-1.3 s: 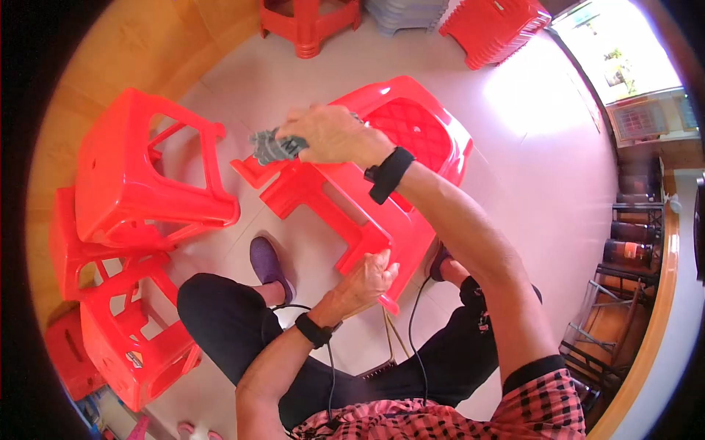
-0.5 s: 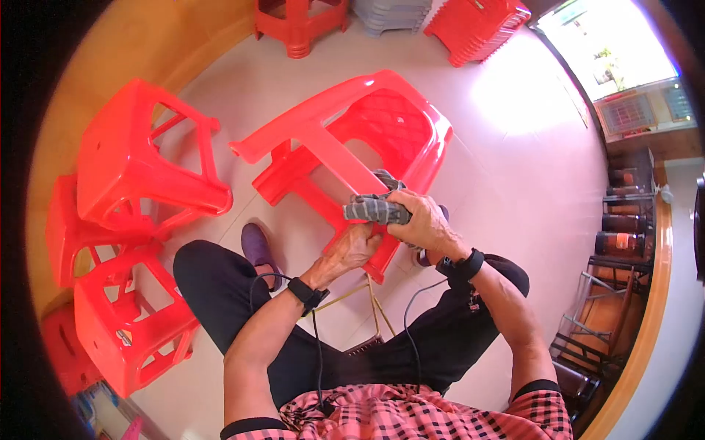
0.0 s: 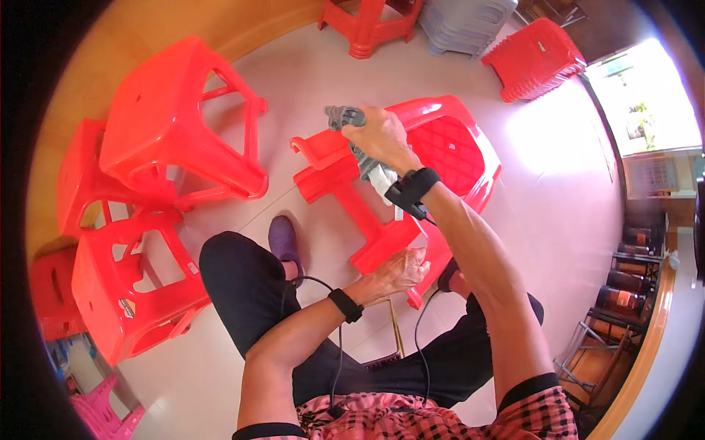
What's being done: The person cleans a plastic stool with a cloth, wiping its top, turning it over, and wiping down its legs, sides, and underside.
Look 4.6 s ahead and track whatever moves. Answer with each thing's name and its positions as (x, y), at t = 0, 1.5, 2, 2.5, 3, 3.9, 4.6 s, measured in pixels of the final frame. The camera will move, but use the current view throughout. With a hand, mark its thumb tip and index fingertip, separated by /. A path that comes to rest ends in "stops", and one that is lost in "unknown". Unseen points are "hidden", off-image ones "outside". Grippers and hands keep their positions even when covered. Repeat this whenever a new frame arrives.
red plastic stool: (397, 187) (434, 191) (459, 207) (441, 204) (429, 194) stops
grey striped cloth: (352, 132) (424, 246) (438, 267) (404, 166) (421, 204) (379, 160) (390, 242)
white rag: hidden hidden (422, 287) (384, 156) (404, 203) (357, 159) (371, 230)
left hand: (425, 265)/(418, 262) (414, 269)/(406, 263) (435, 299)/(437, 250) (398, 164)/(396, 127) (413, 213)/(417, 182) (372, 156)/(371, 148) (376, 248)/(386, 233)
right hand: (349, 125)/(358, 118) (434, 267)/(449, 251) (456, 264)/(429, 252) (448, 212)/(455, 204) stops

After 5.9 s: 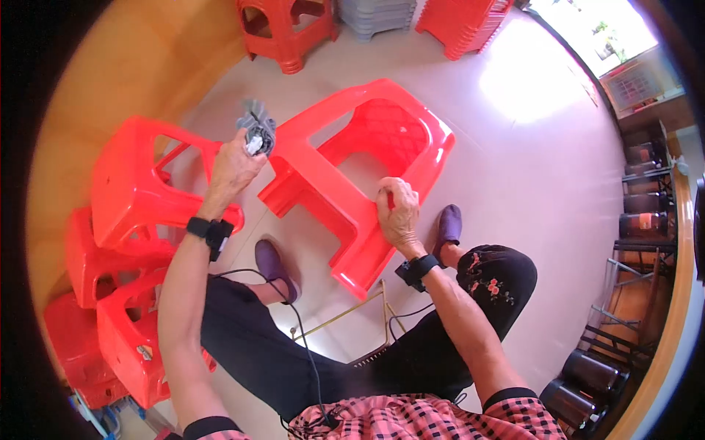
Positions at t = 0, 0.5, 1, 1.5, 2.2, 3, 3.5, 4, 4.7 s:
red plastic stool: (352, 176) (353, 179) (350, 175) (346, 170) (350, 182) (357, 194) (347, 182) (343, 177) (340, 181)
grey striped cloth: (258, 128) (307, 192) (364, 241) (366, 236) (346, 279) (406, 219) (390, 210) (364, 255) (281, 125)
white rag: (254, 144) (285, 192) (344, 278) (381, 279) (320, 296) (387, 217) (369, 210) (341, 260) (276, 150)
left hand: (259, 151)/(250, 133) (304, 201)/(302, 192) (345, 283)/(351, 253) (371, 271)/(381, 255) (318, 308)/(317, 285) (363, 219)/(356, 207) (322, 240)/(349, 234) (305, 238)/(343, 230) (362, 269)/(359, 249)
right hand: (384, 188)/(384, 183) (383, 188)/(383, 183) (383, 189)/(383, 181) (385, 187)/(385, 183) (386, 186)/(386, 180) (415, 218)/(416, 194) (386, 218)/(407, 194) (368, 262)/(371, 244) (274, 132)/(298, 118)

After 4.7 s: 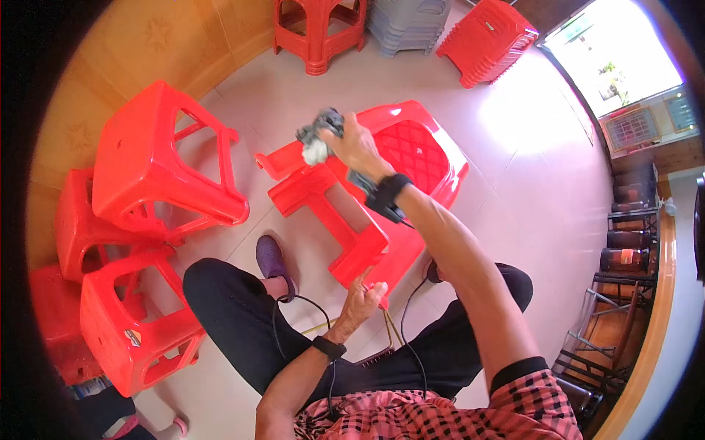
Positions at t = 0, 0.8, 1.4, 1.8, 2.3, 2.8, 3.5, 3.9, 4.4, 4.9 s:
red plastic stool: (369, 192) (384, 187) (385, 187) (384, 186) (385, 183) (392, 186) (397, 191) (395, 184) (391, 190) (388, 190)
grey striped cloth: (324, 128) (453, 176) (456, 175) (414, 212) (420, 224) (430, 213) (435, 208) (465, 223) (406, 204) (463, 192)
white rag: (315, 152) (428, 187) (440, 156) (395, 207) (398, 208) (409, 193) (414, 196) (450, 201) (442, 198) (432, 195)
left hand: (381, 280)/(378, 261) (377, 275)/(382, 270) (371, 274)/(375, 267) (367, 270)/(373, 267) (322, 189)/(322, 196) (362, 134)/(367, 137) (368, 200)/(364, 200) (339, 173)/(341, 169) (344, 192)/(354, 191) (368, 218)/(361, 198)
right hand: (317, 133)/(341, 124) (452, 172)/(467, 169) (455, 179)/(466, 177) (414, 229)/(430, 219) (420, 228)/(429, 223) (430, 213)/(432, 217) (438, 209)/(438, 213) (468, 214)/(467, 220) (404, 218)/(425, 209) (460, 195)/(465, 195)

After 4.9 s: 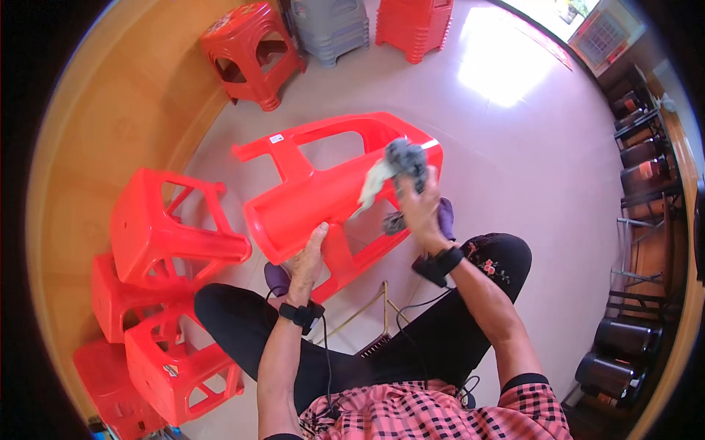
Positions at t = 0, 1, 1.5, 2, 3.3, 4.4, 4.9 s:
red plastic stool: (336, 192) (345, 192) (350, 191) (349, 190) (352, 179) stops
grey striped cloth: (405, 167) (329, 184) (375, 167) (372, 180) (345, 206) (333, 227) (335, 221)
white rag: (374, 181) (322, 217) (362, 195) (365, 208) (322, 226) (262, 228) (259, 217)
left hand: (322, 224)/(315, 208) (327, 229)/(324, 216) (326, 231)/(321, 222) (338, 245)/(334, 237) (316, 239)/(319, 233) (221, 227)/(227, 210) (221, 215)/(226, 196)
right hand: (402, 171)/(410, 169) (342, 200)/(357, 179) (376, 179)/(393, 166) (373, 189)/(391, 177) (345, 206)/(348, 201) (353, 204)/(351, 201) (324, 216)/(325, 179)

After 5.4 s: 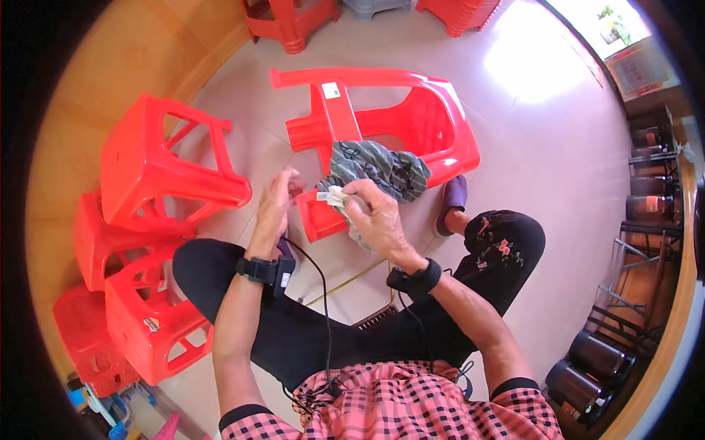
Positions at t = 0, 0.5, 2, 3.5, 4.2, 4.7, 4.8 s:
white rag: (339, 203) (318, 214) (323, 219) (336, 247) (327, 243) (333, 243) (328, 243)
left hand: (288, 167)/(298, 169) (294, 174)/(326, 184) (291, 180)/(322, 180) stops
right hand: (350, 202)/(347, 188) (322, 217)/(315, 206) (325, 231)/(319, 204) (340, 251)/(325, 235) (338, 256)/(326, 233) (339, 249)/(328, 236) (337, 250)/(325, 236)

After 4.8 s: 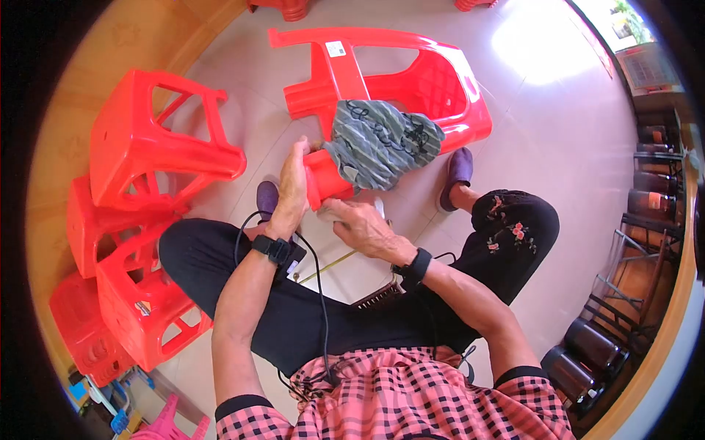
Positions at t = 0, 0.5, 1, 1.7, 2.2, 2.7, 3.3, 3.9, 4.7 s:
white rag: (329, 213) (331, 208) (317, 171) (317, 169) (349, 183) (333, 176) (374, 183) (371, 187) (384, 181)
left hand: (300, 135)/(322, 140) (296, 134)/(321, 140) (289, 132)/(332, 137) (289, 135)/(328, 137) (303, 153)/(316, 156) (300, 160)/(327, 159) (302, 163)/(324, 156) (298, 159)/(327, 159) (304, 157)/(326, 153)
right hand: (339, 221)/(327, 206) (334, 208)/(327, 195) (323, 165)/(309, 150) (318, 164)/(314, 148) (352, 153)/(355, 139) (341, 172)/(338, 156) (373, 156)/(374, 152) (378, 145)/(385, 134) (388, 152)/(395, 134)

